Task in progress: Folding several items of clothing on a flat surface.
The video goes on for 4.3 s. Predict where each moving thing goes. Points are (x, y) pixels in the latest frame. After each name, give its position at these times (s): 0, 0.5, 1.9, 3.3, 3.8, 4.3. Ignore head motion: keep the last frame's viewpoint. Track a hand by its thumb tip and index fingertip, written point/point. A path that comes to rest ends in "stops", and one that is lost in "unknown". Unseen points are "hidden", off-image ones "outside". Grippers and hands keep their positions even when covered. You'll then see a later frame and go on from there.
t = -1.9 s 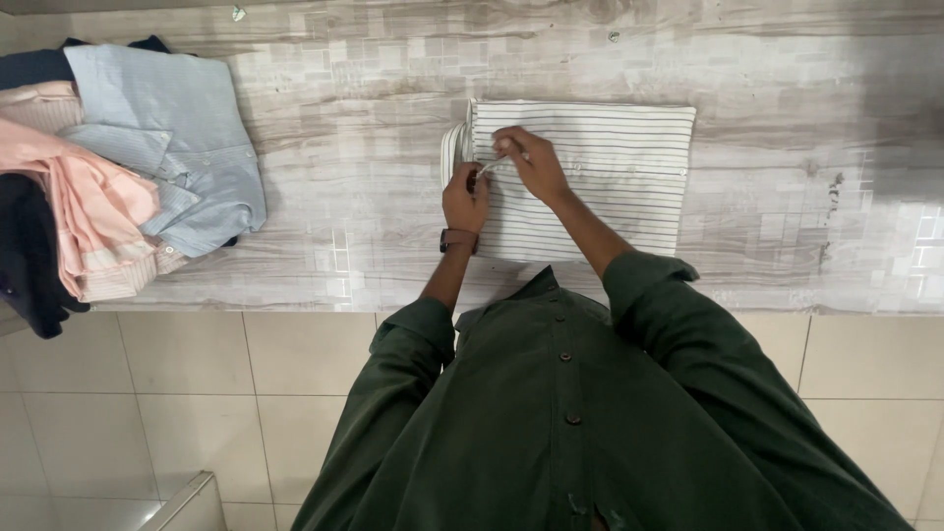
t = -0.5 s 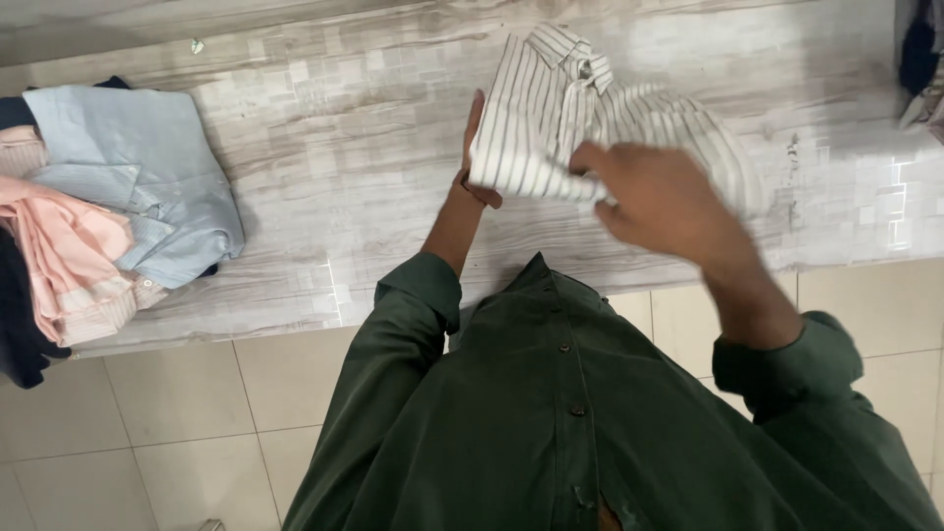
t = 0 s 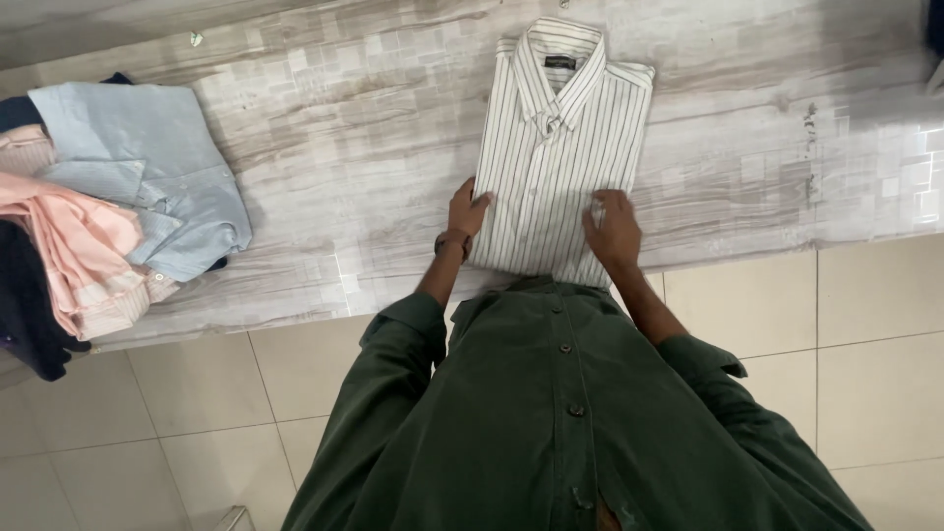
white striped shirt: (561, 159) (560, 174) (669, 151) outside outside outside
left hand: (489, 192)/(485, 175) (502, 200)/(486, 177) (582, 178)/(571, 160) (525, 178)/(521, 167) (523, 184)/(520, 172) (498, 195)/(494, 182)
right hand: (585, 213)/(596, 195) (595, 182)/(604, 164) (632, 186)/(637, 158) outside (921, 27)/outside outside

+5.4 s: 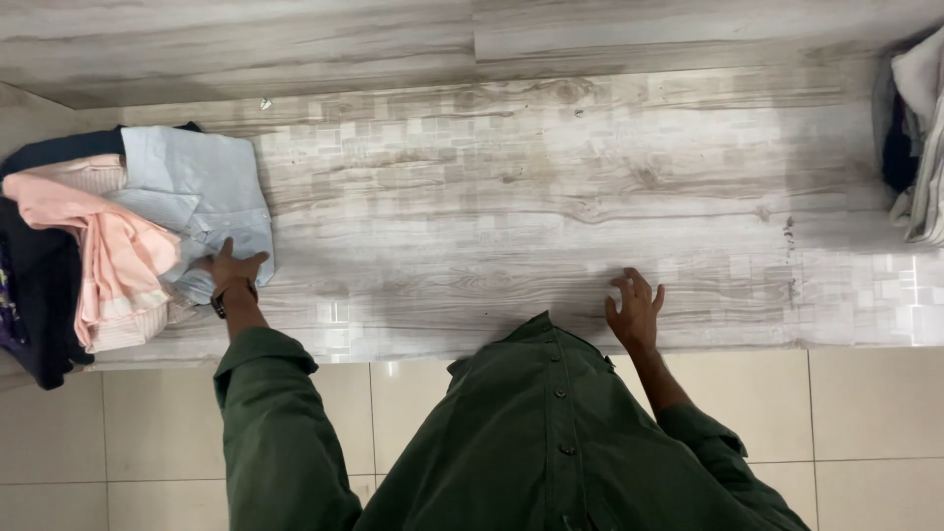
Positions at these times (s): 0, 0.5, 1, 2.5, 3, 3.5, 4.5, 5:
pink satin pants: (111, 243) (111, 243) (76, 234) (577, 207) (538, 253) (543, 217) (542, 274) (557, 213)
left hand: (269, 255)/(228, 236) (263, 248)/(251, 229) (153, 255)/(123, 250) (368, 203)/(376, 203) (198, 193)/(199, 211) (259, 157)/(234, 137) (331, 222)/(320, 189) (268, 123)/(251, 113)
right hand: (609, 299)/(613, 282) (601, 307)/(605, 292) (601, 311)/(604, 296) (694, 236)/(685, 229) (847, 255)/(834, 236) (856, 204)/(850, 190) (763, 247)/(774, 240) unknown

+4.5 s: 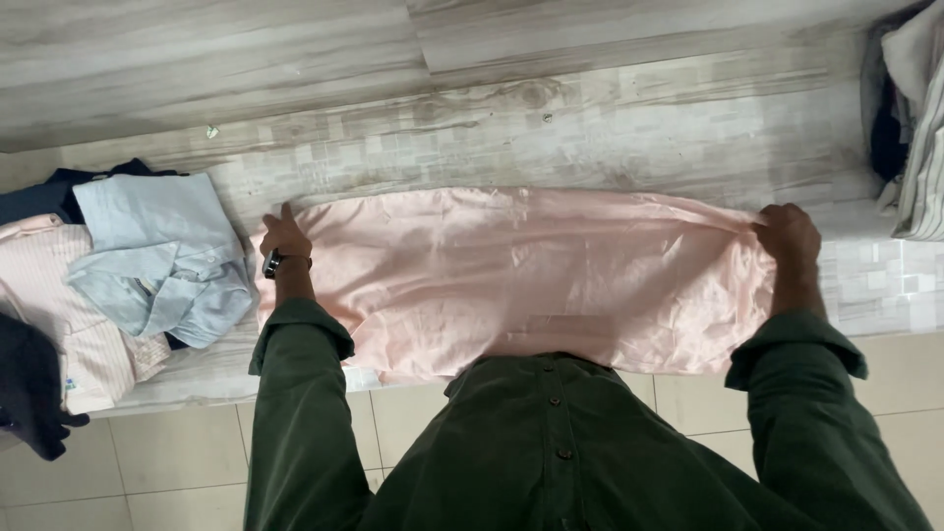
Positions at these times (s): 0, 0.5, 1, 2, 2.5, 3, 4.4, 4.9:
pink satin pants: (524, 277) (534, 213) (556, 109) (552, 261) (528, 126) (552, 178) (545, 235) (552, 207)
left hand: (301, 236)/(284, 203) (214, 146)/(193, 138) (210, 236)/(212, 235) (255, 329)/(264, 330) outside (190, 327)/(192, 333) (230, 223)/(234, 233) (229, 213)/(230, 210)

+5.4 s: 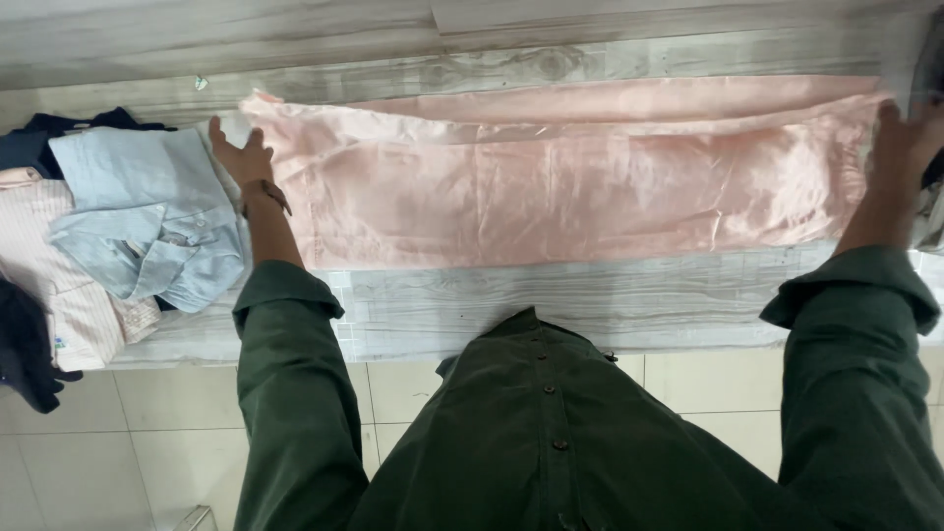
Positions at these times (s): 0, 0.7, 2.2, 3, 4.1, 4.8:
pink satin pants: (561, 180) (541, 234) (539, 210) (544, 215) (545, 130) (530, 243)
left hand: (257, 130)/(220, 113) (357, 280)/(324, 259) (276, 169)/(267, 167) (290, 178)/(282, 167) (221, 242)/(222, 233) (242, 285)/(242, 278)
right hand: (886, 100)/(935, 80) (739, 281)/(761, 269) (828, 137)/(830, 130) (850, 150)/(847, 148) (933, 222)/(935, 207) (837, 286)/(834, 275)

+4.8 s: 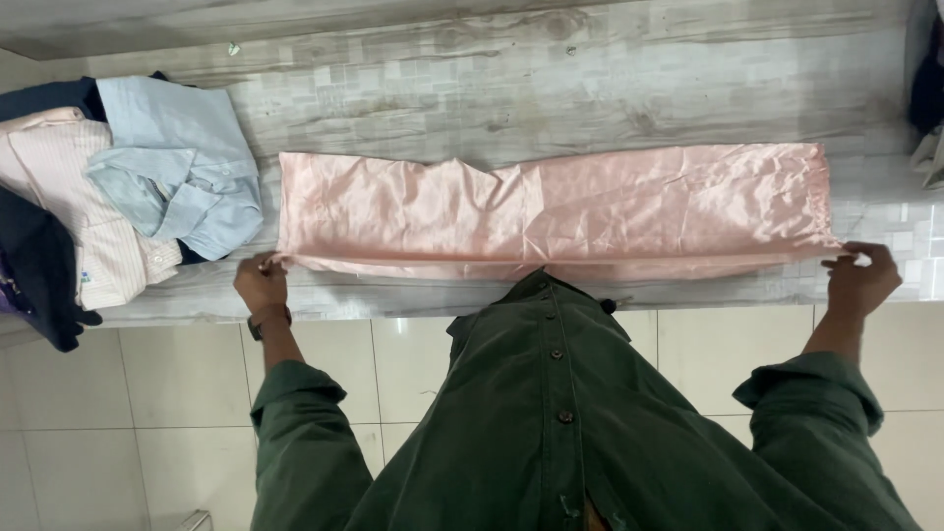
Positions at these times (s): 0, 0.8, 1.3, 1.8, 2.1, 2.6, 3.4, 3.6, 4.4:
pink satin pants: (553, 214) (562, 87) (549, 180) (546, 192) (544, 183) (523, 152) stops
left hand: (272, 257)/(273, 250) (238, 167)/(234, 157) (295, 244)/(292, 240) (293, 264)/(295, 253) (302, 254)/(301, 235) (493, 177)/(488, 154) (495, 170)/(488, 155) (494, 170)/(486, 159) (500, 182)/(487, 167)
right hand: (853, 255)/(849, 244) (904, 167)/(913, 155) (838, 247)/(829, 235) (806, 256)/(811, 241) (790, 214)/(797, 187) (510, 169)/(503, 140) (517, 189)/(507, 158) stops

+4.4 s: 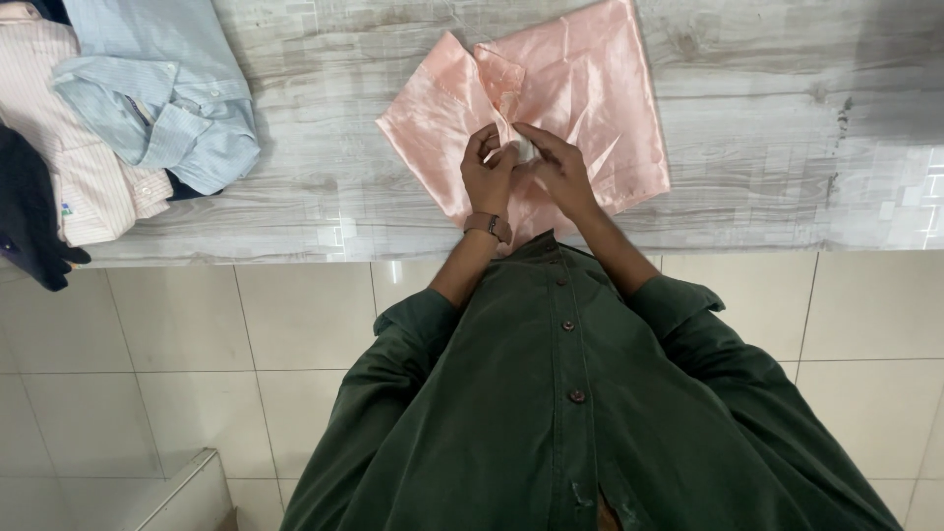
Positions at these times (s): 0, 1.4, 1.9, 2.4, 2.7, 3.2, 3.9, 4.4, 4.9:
pink satin pants: (543, 118) (534, 113) (536, 115) (533, 116) (532, 118) (533, 117) (543, 114) (545, 117) (519, 94)
left hand: (514, 146)/(499, 128) (515, 144)/(513, 134) (511, 145)/(515, 130) (511, 145)/(503, 126) (503, 149)/(512, 145) (536, 170)/(526, 165) (514, 155)/(502, 118) (512, 130)/(535, 109) (401, 70)/(401, 42)
right hand: (535, 163)/(519, 126) (552, 132)/(550, 118) (578, 120)/(574, 108) (558, 130)/(554, 118) (553, 136)/(550, 123) (558, 139)/(555, 125) (529, 167)/(525, 130) (541, 151)/(557, 115) (684, 138)/(687, 131)

